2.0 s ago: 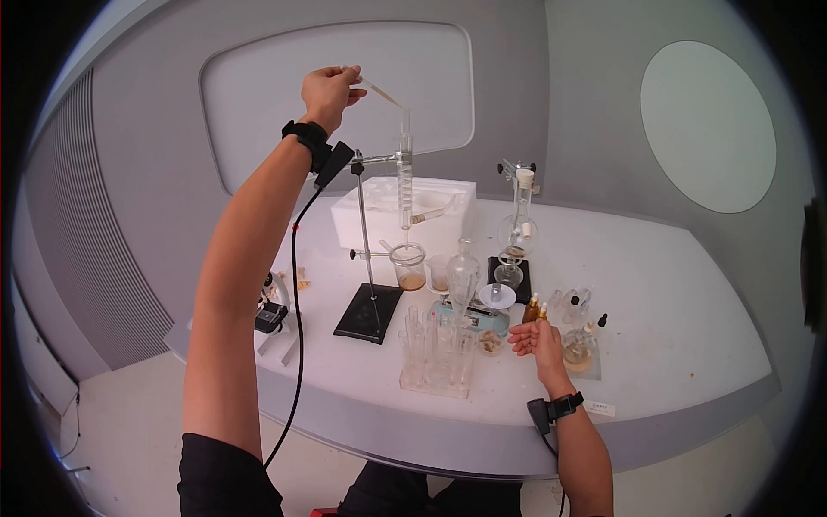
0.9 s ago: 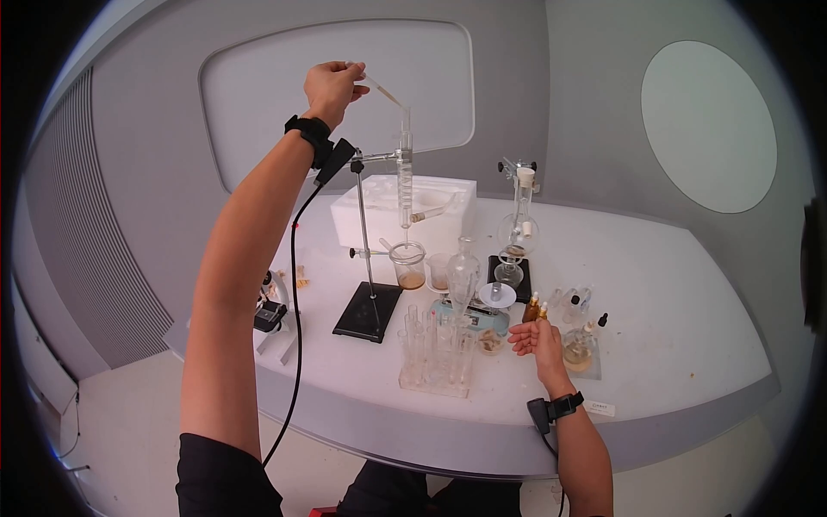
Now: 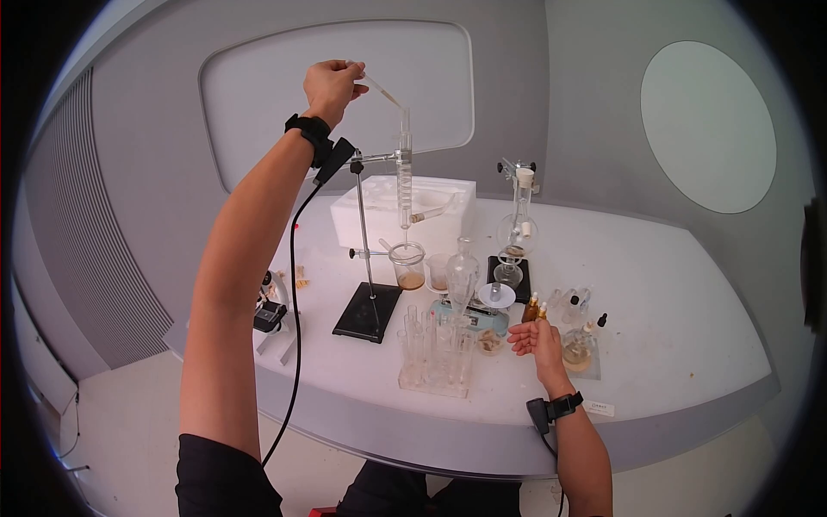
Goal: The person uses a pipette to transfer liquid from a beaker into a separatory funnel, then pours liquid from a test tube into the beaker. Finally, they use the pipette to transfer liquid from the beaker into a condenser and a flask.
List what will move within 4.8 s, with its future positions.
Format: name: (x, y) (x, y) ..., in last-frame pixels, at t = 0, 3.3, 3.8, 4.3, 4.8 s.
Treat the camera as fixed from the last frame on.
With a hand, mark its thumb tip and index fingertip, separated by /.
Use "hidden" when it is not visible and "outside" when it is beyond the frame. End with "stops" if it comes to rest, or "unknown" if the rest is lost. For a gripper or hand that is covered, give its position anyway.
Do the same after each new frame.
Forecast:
clear plastic pipette: (377, 85) (380, 83) (379, 81) (337, 127) (403, 224)
left hand: (363, 64)/(360, 70) (366, 66)/(365, 68) (368, 61)/(364, 65) (323, 117)/(321, 119) (389, 210)/(387, 209)

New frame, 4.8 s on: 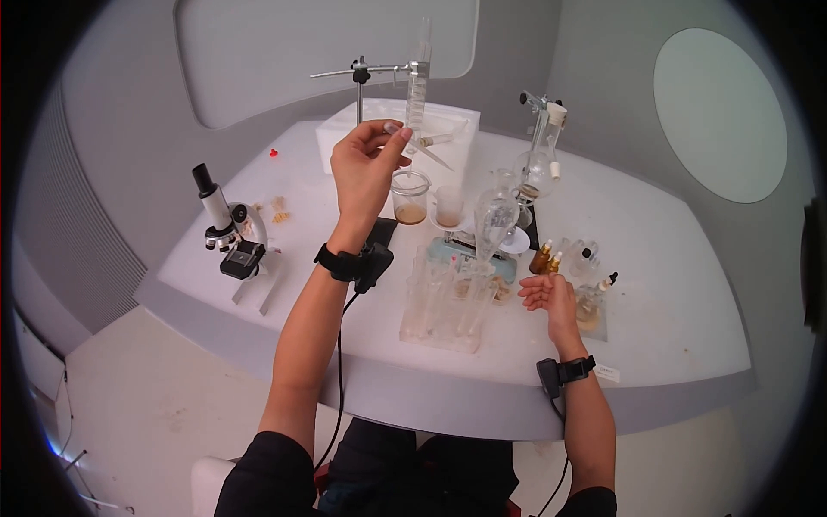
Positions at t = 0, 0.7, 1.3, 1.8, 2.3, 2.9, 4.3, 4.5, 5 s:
clear plastic pipette: (420, 147) (439, 184) (440, 184) (439, 185) (438, 187) (439, 185) (439, 185) (439, 185) (421, 162)
left hand: (405, 128)/(400, 128) (441, 166)/(432, 161) (444, 168)/(434, 164) (441, 168)/(431, 165) (440, 169)/(432, 168) (442, 169)/(433, 166) (443, 168)/(432, 165) (444, 167)/(432, 164) (411, 144)/(404, 149)

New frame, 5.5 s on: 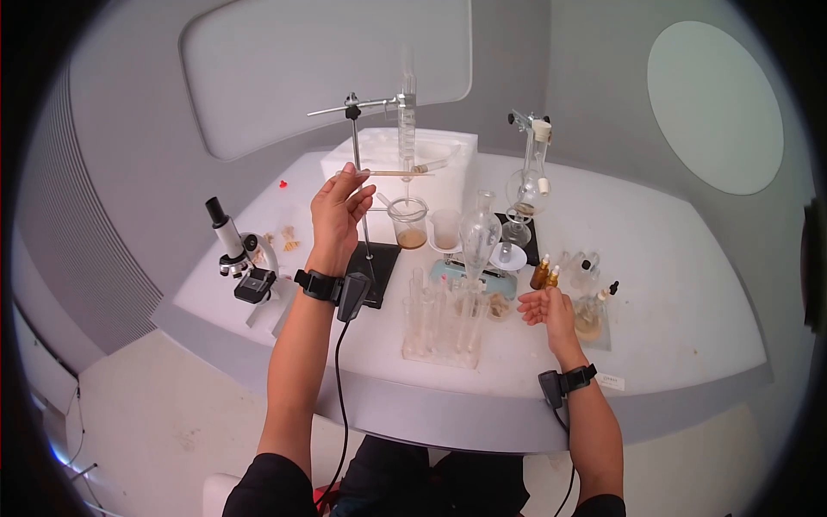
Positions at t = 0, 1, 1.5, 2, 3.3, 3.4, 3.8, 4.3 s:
clear plastic pipette: (384, 173) (356, 26) (374, 33) (378, 25) stops
left hand: (348, 165)/(358, 173) (333, 12)/(331, 21) (347, 13)/(342, 23) (357, 3)/(349, 12) outside/(360, 3) stops

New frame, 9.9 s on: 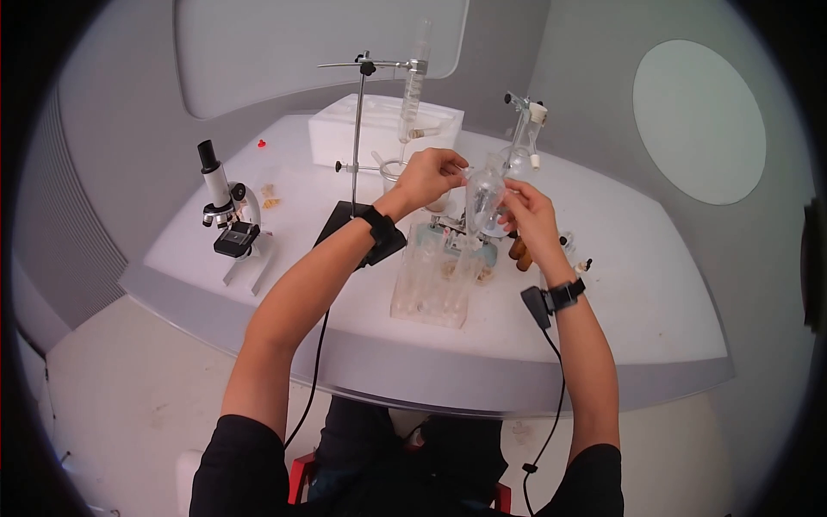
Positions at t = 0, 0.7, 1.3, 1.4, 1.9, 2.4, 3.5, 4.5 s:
clear plastic pipette: (486, 182) (456, 177) (447, 180) stops
left hand: (463, 180)/(462, 169) (349, 102)/(363, 98) (274, 97)/(287, 88) (273, 97)/(283, 92) (336, 96)/(337, 99) (331, 95)/(333, 98) stops
right hand: (507, 191)/(499, 186) (465, 164)/(464, 167) (459, 168)/(459, 173) stops

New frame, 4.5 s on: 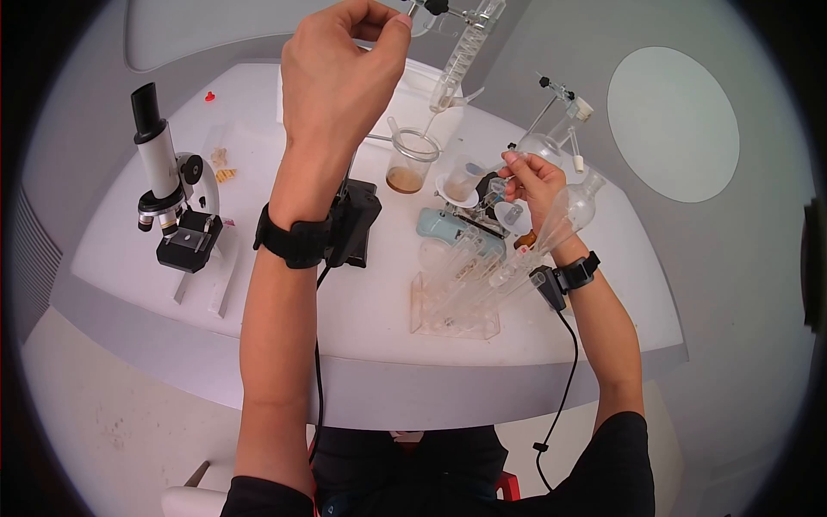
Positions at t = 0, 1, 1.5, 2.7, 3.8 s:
clear plastic pipette: (488, 169) (526, 150) (591, 78) outside outside
left hand: (420, 18)/(402, 26) (405, 17)/(395, 27) stops
right hand: (511, 156)/(503, 161) (563, 141)/(550, 142) (635, 92)/(619, 88) outside outside

